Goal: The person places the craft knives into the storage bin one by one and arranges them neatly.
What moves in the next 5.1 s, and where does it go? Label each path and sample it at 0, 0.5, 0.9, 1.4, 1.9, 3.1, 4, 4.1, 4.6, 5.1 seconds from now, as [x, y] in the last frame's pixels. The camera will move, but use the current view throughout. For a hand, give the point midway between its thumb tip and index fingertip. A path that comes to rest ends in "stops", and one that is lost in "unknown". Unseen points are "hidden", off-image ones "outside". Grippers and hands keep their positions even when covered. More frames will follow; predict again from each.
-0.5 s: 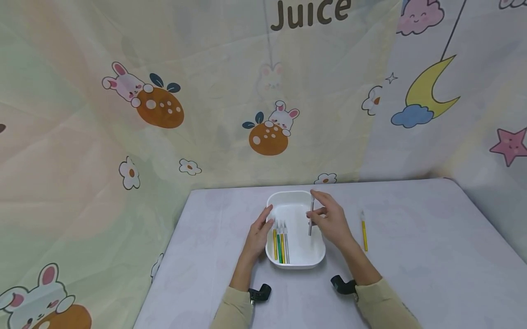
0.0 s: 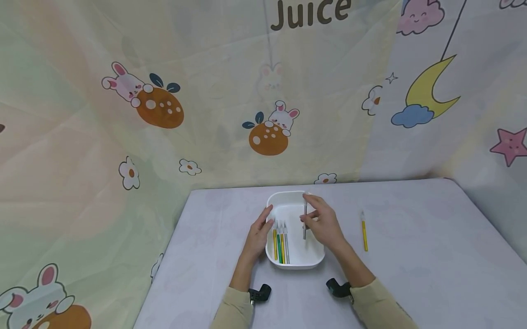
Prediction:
silver craft knife: [305, 219] [300, 223] [295, 225] [294, 231] [294, 232] [292, 241] stops
right hand: [304, 207] [299, 211] [294, 213] [291, 219] [291, 222] [288, 230] [287, 235] stops

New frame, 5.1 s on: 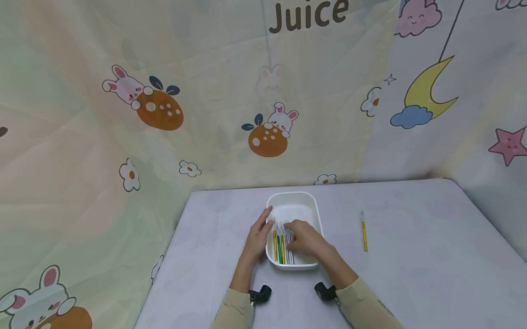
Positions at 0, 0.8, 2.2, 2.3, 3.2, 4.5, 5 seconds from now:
right hand: [286, 239] [287, 237] [295, 210] [297, 209] [325, 199] [350, 197] unknown

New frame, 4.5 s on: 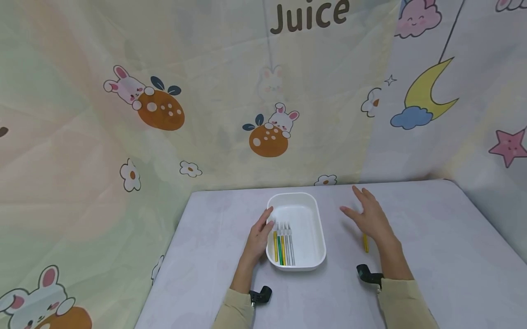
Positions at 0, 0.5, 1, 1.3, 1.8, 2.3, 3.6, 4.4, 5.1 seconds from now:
yellow craft knife: [364, 233] [364, 233] [364, 233] [364, 233] [364, 233] [364, 234] [362, 229] [353, 224] [336, 222]

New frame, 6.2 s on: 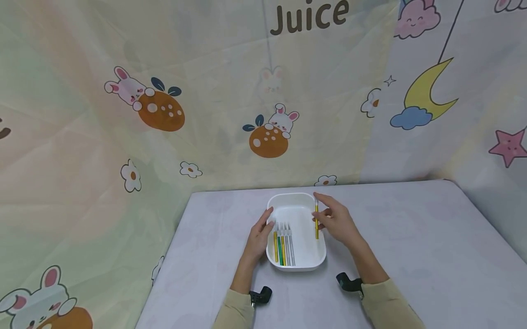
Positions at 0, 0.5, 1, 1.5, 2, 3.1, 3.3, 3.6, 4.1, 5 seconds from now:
yellow craft knife: [317, 219] [309, 222] [303, 225] [297, 228] [295, 232] [295, 242] stops
right hand: [315, 206] [307, 210] [301, 212] [295, 217] [292, 221] [291, 231] [290, 234] [290, 235] [290, 236] [290, 239]

